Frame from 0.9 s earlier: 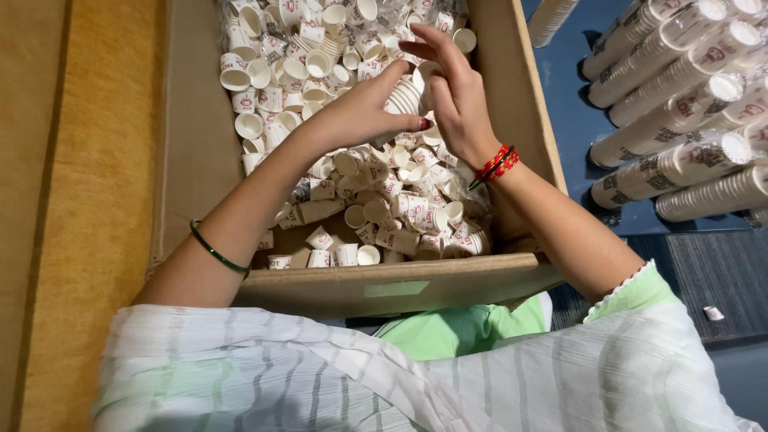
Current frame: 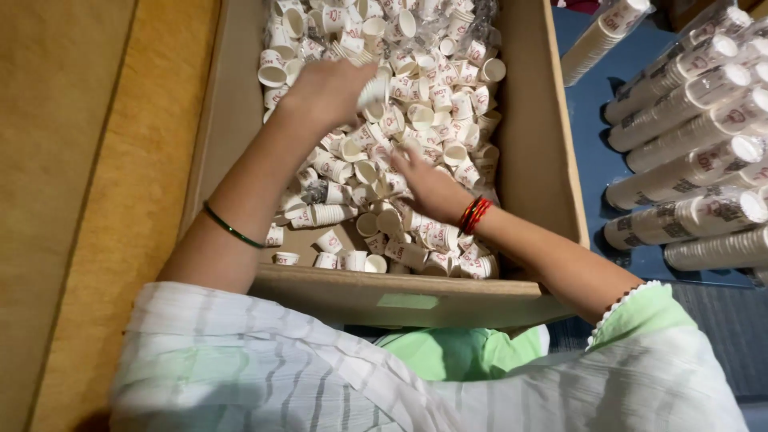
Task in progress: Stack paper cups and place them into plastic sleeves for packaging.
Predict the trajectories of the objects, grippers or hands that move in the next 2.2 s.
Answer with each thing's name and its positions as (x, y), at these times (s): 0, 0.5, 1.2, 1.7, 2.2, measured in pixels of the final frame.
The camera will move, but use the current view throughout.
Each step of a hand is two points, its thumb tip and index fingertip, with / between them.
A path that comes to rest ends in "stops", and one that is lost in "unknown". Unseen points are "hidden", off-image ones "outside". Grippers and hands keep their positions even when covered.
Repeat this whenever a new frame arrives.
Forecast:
stack of white paper cups: (371, 90) (373, 133) (403, 115) (361, 130) (371, 150)
left hand: (354, 100)/(366, 64) (355, 144)/(369, 126) (372, 141)/(433, 92) (350, 144)/(370, 126) (335, 166)/(364, 136)
right hand: (405, 198)/(390, 149) (407, 253)/(401, 253) (410, 114)/(404, 98) (392, 208)/(382, 199) (440, 243)/(415, 242)

